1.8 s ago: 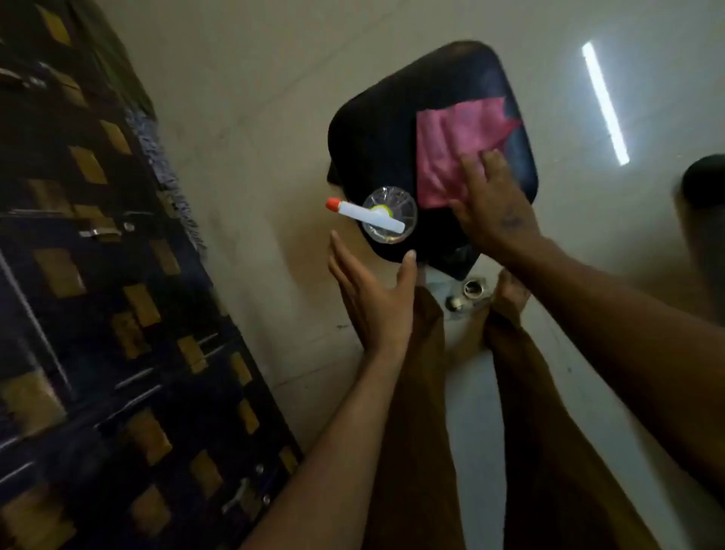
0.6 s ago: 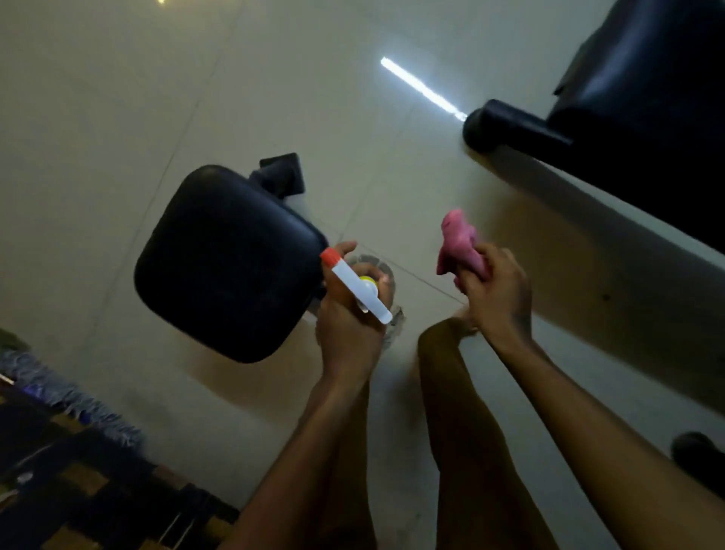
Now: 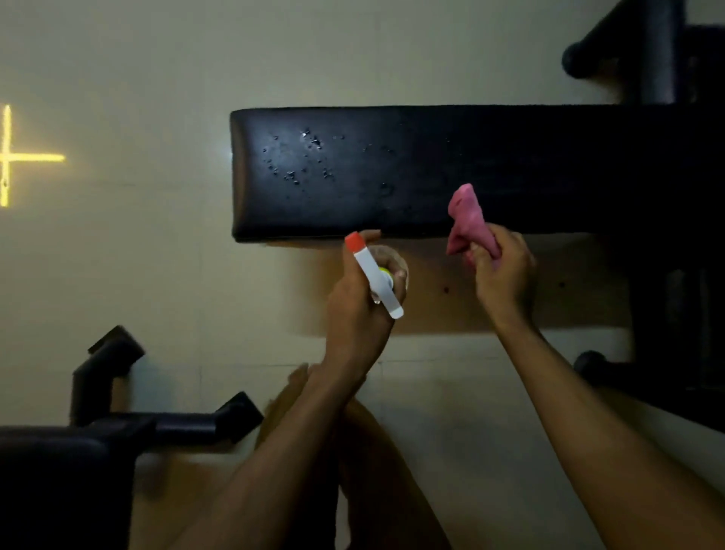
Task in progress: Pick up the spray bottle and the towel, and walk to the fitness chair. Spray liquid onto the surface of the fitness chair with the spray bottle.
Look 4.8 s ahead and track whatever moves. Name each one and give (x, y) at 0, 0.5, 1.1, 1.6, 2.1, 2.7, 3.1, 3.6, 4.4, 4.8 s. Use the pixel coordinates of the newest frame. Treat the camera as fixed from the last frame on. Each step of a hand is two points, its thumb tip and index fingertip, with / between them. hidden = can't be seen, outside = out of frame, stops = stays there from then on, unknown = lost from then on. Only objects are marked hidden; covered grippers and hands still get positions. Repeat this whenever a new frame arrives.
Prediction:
clear spray bottle with white and red trigger head: (382, 279) (498, 193) (534, 171) (531, 181) (455, 181) (458, 160) (442, 155) (409, 161) (352, 188) (376, 226)
pink cloth towel: (469, 223) (536, 141) (534, 147) (534, 165) stops
left hand: (399, 277)/(380, 247) (509, 198)/(499, 165) (537, 184)/(535, 143) (538, 189)/(524, 165) (464, 186)/(429, 151) (401, 192)/(365, 166) (332, 216)/(311, 165) (333, 213)/(296, 165) (314, 204)/(261, 177) (302, 227)/(269, 196)
right hand: (476, 246)/(479, 227) (551, 156)/(553, 133) (529, 179)/(533, 159) (546, 196)/(538, 185) (470, 170)/(450, 116) (463, 121)/(457, 118) (460, 99)/(445, 107) (384, 145)/(397, 125) (328, 185)/(339, 186) (349, 224)/(360, 223)

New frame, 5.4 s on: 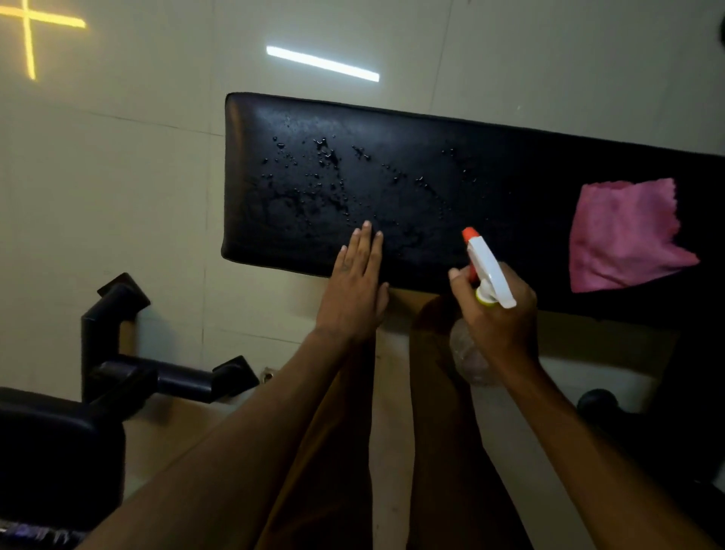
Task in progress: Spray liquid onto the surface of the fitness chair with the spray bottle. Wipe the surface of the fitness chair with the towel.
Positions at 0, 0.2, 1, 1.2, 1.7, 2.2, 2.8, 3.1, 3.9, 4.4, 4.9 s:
clear spray bottle with white and red trigger head: (484, 306) (494, 311) (525, 332) (531, 326) (580, 367) outside outside outside outside outside hidden
pink cloth towel: (626, 235) (626, 235) (626, 235) (626, 235) (626, 235) (621, 237) (631, 237) (612, 211) (533, 166) (503, 167) (432, 150)
left hand: (386, 281)/(373, 231) (390, 281)/(374, 232) (443, 281)/(446, 228) (442, 282)/(446, 228) (520, 270)/(526, 229) (615, 226)/(591, 209) (617, 248)/(615, 226) (621, 201)/(622, 184) (395, 190)/(388, 139) (387, 187)/(387, 139) (367, 188)/(357, 139)
right hand: (457, 273)/(466, 285) (480, 278)/(488, 292) (579, 294)/(555, 312) (599, 291)/(571, 308) (686, 345)/(651, 352) outside outside (674, 326)/(689, 308) (494, 130)/(529, 103) (467, 134)/(501, 110) (391, 136)/(405, 98)

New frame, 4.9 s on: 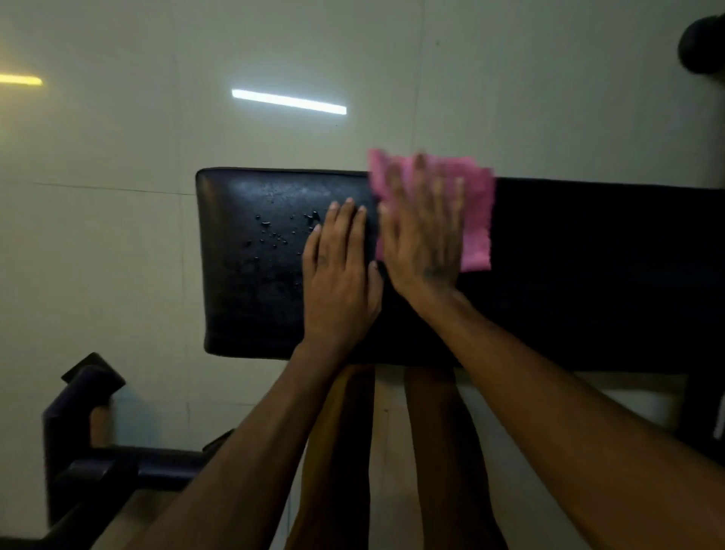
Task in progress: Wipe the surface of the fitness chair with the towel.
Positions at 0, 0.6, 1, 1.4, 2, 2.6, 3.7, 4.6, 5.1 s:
pink cloth towel: (435, 210) (253, 192) (242, 202) (241, 202) (227, 311) (360, 317) (366, 267) (478, 308) (588, 329)
left hand: (368, 261)/(352, 210) (236, 279)/(202, 242) (248, 222)/(223, 177) (264, 217)/(226, 170) (244, 312)/(204, 319) (392, 325)/(342, 314) (388, 285)/(355, 249) (394, 281)/(377, 235) (395, 282)/(377, 236)
right hand: (390, 202)/(400, 159) (205, 212)/(196, 166) (295, 227)/(283, 184) (409, 237)/(403, 190) (487, 268)/(477, 220) (556, 279)/(551, 231) (538, 274)/(542, 227) (431, 352)/(464, 286) (551, 346)/(597, 326)

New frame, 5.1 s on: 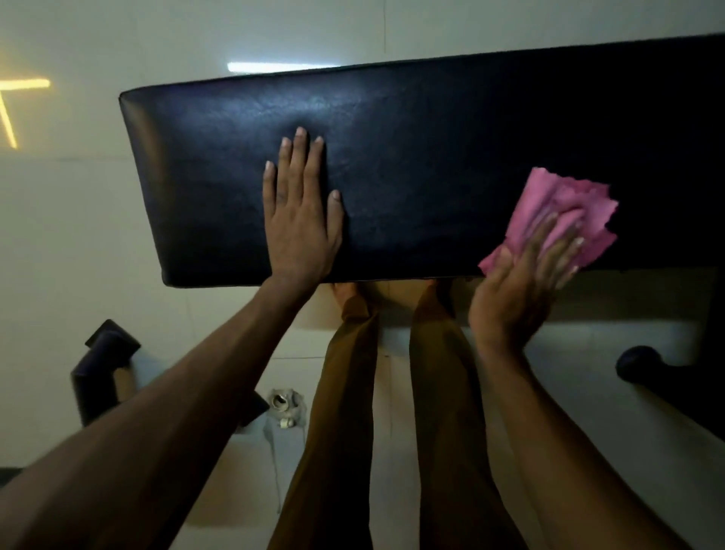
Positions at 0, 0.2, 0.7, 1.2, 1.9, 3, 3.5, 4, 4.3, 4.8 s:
pink cloth towel: (555, 225) (438, 210) (473, 143) (567, 48) (551, 222) (501, 119) (455, 116) (432, 57) (317, 65) (274, 141)
left hand: (333, 188)/(307, 139) (333, 188)/(307, 139) (331, 190)/(310, 139) (333, 191)/(312, 139) (333, 191)/(312, 140) (333, 190)/(309, 137) (332, 191)/(310, 137) (312, 198)/(280, 146) (237, 221)/(189, 176) (228, 216)/(190, 175)
right hand: (513, 246)/(563, 218) (404, 242)/(424, 194) (441, 175)/(459, 123) (530, 66)/outside (515, 248)/(555, 216) (456, 139)/(495, 90) (434, 153)/(443, 95) (413, 71)/(431, 6) (310, 90)/(312, 21) (271, 192)/(251, 123)

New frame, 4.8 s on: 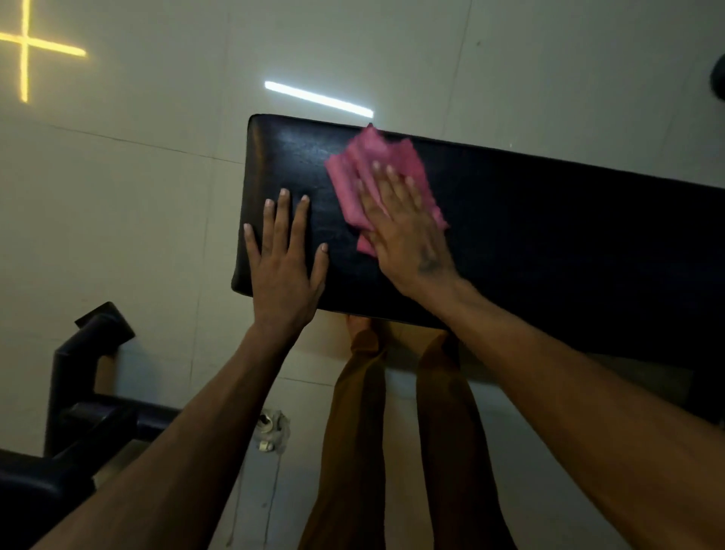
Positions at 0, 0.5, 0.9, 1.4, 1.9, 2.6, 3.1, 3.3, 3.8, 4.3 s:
pink cloth towel: (383, 189) (493, 287) (553, 303) (556, 290) (614, 190) (587, 286) (668, 227) (628, 258) (614, 318) (658, 246)
left hand: (321, 243)/(298, 200) (379, 259)/(369, 206) (409, 266)/(404, 211) (411, 267)/(404, 212) (410, 267)/(403, 213) (526, 272)/(535, 224) stops
right hand: (364, 231)/(368, 170) (465, 320)/(484, 280) (521, 338)/(551, 303) (520, 314)/(556, 275) (563, 196)/(608, 159) (547, 299)/(583, 270) (633, 246)/(659, 215) (589, 291)/(626, 252) (568, 349)/(611, 308) (622, 259)/(655, 224)

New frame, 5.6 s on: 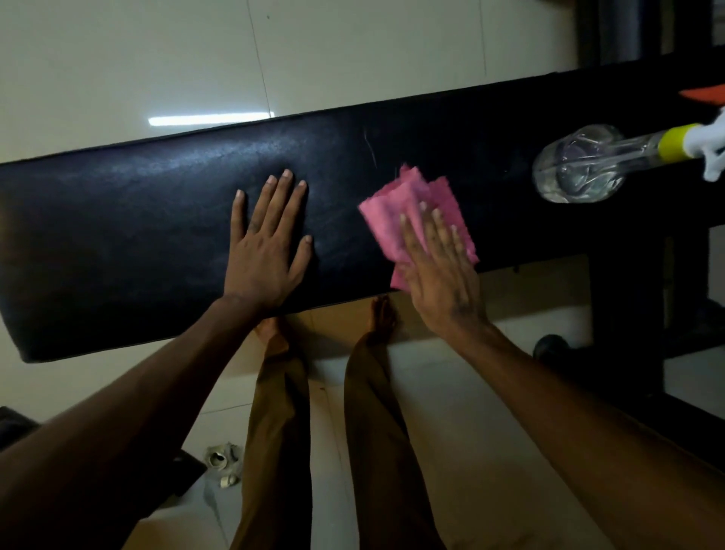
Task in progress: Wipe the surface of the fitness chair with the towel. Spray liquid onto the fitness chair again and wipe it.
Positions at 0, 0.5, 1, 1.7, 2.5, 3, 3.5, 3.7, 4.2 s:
clear spray bottle with white and red trigger head: (632, 154) (632, 154) (632, 154) (632, 154) (593, 156) (506, 310) (534, 334) (559, 345) (608, 270)
pink cloth towel: (418, 227) (405, 170) (433, 197) (349, 189) stops
left hand: (307, 235)/(294, 183) (307, 237)/(296, 183) (307, 237)/(294, 185) (321, 212)/(296, 163) (461, 194)/(452, 141) (437, 208)/(443, 146) (457, 202)/(449, 146) (486, 209)/(485, 148) (541, 225)/(540, 155)
right hand: (403, 262)/(411, 218) (362, 192)/(394, 153) (399, 233)/(423, 186) (442, 223)/(440, 202) (693, 89)/(681, 78) (514, 222)/(539, 252) (545, 258)/(575, 280) (579, 268)/(604, 294) (688, 191)/(679, 219)

